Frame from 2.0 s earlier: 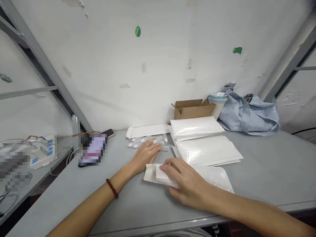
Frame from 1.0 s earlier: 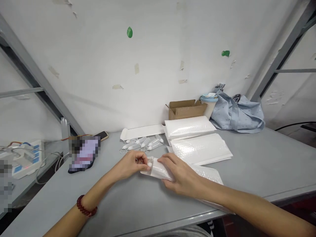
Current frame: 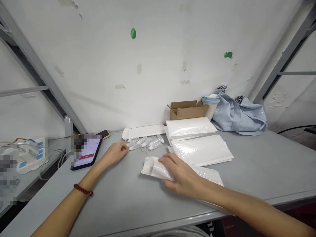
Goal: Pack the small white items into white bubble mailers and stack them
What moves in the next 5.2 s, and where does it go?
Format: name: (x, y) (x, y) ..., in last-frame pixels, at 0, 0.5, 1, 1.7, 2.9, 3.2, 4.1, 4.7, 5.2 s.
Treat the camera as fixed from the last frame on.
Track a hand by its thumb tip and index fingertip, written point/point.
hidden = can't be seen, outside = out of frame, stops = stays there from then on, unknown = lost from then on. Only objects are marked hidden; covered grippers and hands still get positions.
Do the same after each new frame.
white bubble mailer: (182, 176) (182, 175) (184, 177) (183, 177) (185, 175) (185, 173) (176, 194) (183, 196) (186, 196)
small white tube with loop: (135, 146) (139, 165) hidden hidden hidden hidden hidden hidden hidden
left hand: (129, 150)/(128, 152) (133, 163)/(130, 167) (157, 177)/(147, 185) (141, 148)/(139, 152) (153, 170)/(157, 177) (151, 154)/(153, 156) (158, 159)/(159, 163) (160, 167)/(166, 161) (157, 187)/(165, 162)

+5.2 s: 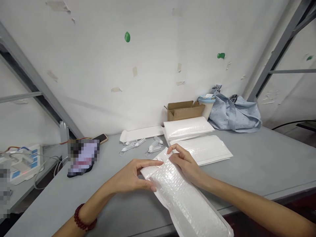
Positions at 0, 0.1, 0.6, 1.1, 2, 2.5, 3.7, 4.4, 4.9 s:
white bubble mailer: (185, 197) (183, 198) (209, 185) (200, 140) stops
white bubble mailer: (142, 134) (142, 134) (142, 134) (142, 134) (147, 132) (147, 132) (182, 162) (160, 173) (178, 185)
left hand: (157, 190)/(163, 164) (155, 199)/(165, 164) (158, 165)/(159, 165) (185, 141)/(180, 146) (148, 135)/(147, 132) (148, 136)/(147, 134) (159, 176)/(164, 175) (150, 161)/(155, 156) (145, 155)/(142, 156)
right hand: (170, 157)/(170, 156) (173, 158)/(173, 157) (169, 160)/(165, 165) (169, 182)/(160, 181) (168, 171)/(165, 171) (165, 168)/(165, 171) (177, 142)/(164, 159) (167, 170)/(160, 151) (172, 147)/(162, 164)

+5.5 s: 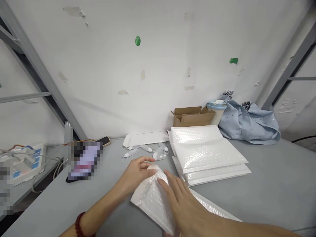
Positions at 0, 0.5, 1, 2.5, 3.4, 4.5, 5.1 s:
white bubble mailer: (180, 207) (185, 203) (186, 197) (188, 196) (187, 195) (187, 195) (191, 197)
small white tube with loop: (130, 153) (130, 153) (130, 153) (141, 178) hidden hidden hidden
small white tube with loop: (133, 147) (133, 147) (133, 147) (133, 147) (137, 151) (149, 175) hidden
left hand: (157, 169)/(156, 164) (154, 181)/(149, 184) (155, 186)/(152, 187) (140, 181)/(143, 181) (137, 155)/(137, 155) (152, 171)/(147, 174) (159, 199)/(155, 209)
right hand: (166, 233)/(156, 182) (171, 219)/(158, 184) (170, 215)/(161, 177) (172, 205)/(161, 177) (171, 205)/(161, 177) (171, 205)/(162, 177) (171, 209)/(160, 179)

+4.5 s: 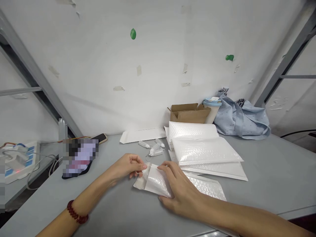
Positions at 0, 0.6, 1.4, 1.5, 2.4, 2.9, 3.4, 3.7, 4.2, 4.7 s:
white bubble mailer: (181, 187) (185, 189) (181, 188) (181, 188) (181, 189) (183, 188) (184, 190) (184, 188) (182, 192) (180, 200)
small white tube with loop: (157, 153) (157, 153) (153, 157) (148, 162) (140, 175) hidden hidden hidden hidden hidden
left hand: (148, 166)/(143, 169) (154, 191)/(150, 201) (146, 157)/(144, 161) (139, 158)/(137, 163) (130, 177)/(128, 181) (151, 180)/(150, 189) (153, 185)/(155, 197) (154, 187)/(162, 191) (155, 167)/(155, 180) (150, 165)/(150, 169)
right hand: (166, 197)/(157, 171) (166, 200)/(155, 173) (164, 201)/(156, 172) (165, 201)/(156, 172) (165, 200)/(157, 171) (165, 199)/(156, 171) (165, 199)/(155, 171) (164, 197)/(156, 170) (159, 196)/(156, 168) (157, 192)/(158, 165)

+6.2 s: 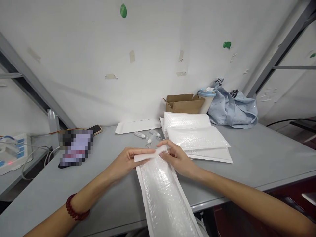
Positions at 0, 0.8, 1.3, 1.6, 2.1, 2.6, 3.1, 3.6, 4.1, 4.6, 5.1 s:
white bubble mailer: (164, 197) (162, 200) (169, 200) (184, 131) (188, 118) stops
white bubble mailer: (139, 126) (139, 126) (139, 126) (139, 126) (139, 126) (148, 123) (142, 124) (150, 140) (163, 180) (176, 184) (175, 182)
left hand: (151, 159)/(155, 154) (144, 162)/(149, 159) (142, 154)/(145, 149) (147, 142)/(141, 151) (170, 113)/(169, 114) (149, 123)/(148, 122) (142, 129)/(142, 125) (129, 145)/(129, 147) (133, 150)/(137, 142) (148, 165)/(152, 166) (151, 169)/(149, 172)
right hand: (159, 153)/(157, 148) (166, 153)/(162, 157) (167, 156)/(160, 149) (159, 155)/(155, 170) (162, 153)/(158, 161) (163, 149)/(158, 160) (159, 151)/(157, 162) (167, 138)/(156, 152) (159, 168)/(158, 163) (158, 202)/(150, 157) (160, 189)/(149, 158)

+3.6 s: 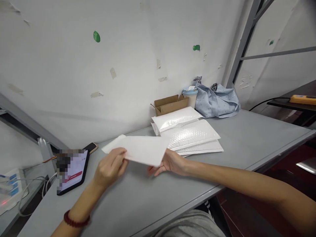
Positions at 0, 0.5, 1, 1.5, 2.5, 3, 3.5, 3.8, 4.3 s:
white bubble mailer: (138, 149) (159, 182) (172, 183) (171, 181) (166, 174) (168, 176) (168, 173) stops
small white tube with loop: (134, 145) (134, 145) (134, 145) (134, 145) (126, 148) hidden hidden hidden hidden
small white tube with loop: (146, 145) (146, 145) (146, 145) (146, 145) (146, 145) (146, 145) (145, 143) (139, 139) (136, 157)
left hand: (125, 157)/(126, 158) (129, 161)/(132, 152) (145, 172)/(149, 172) (149, 175)/(147, 179) (123, 149)/(124, 149) (146, 169)/(149, 167) (150, 145)/(147, 143) (143, 141)/(139, 137) (131, 156)/(129, 155)
right hand: (158, 142)/(151, 158) (156, 172)/(154, 168) (159, 206)/(146, 164) (159, 193)/(144, 165) (159, 180)/(149, 163) (159, 180)/(149, 164) (159, 182)/(149, 164) stops

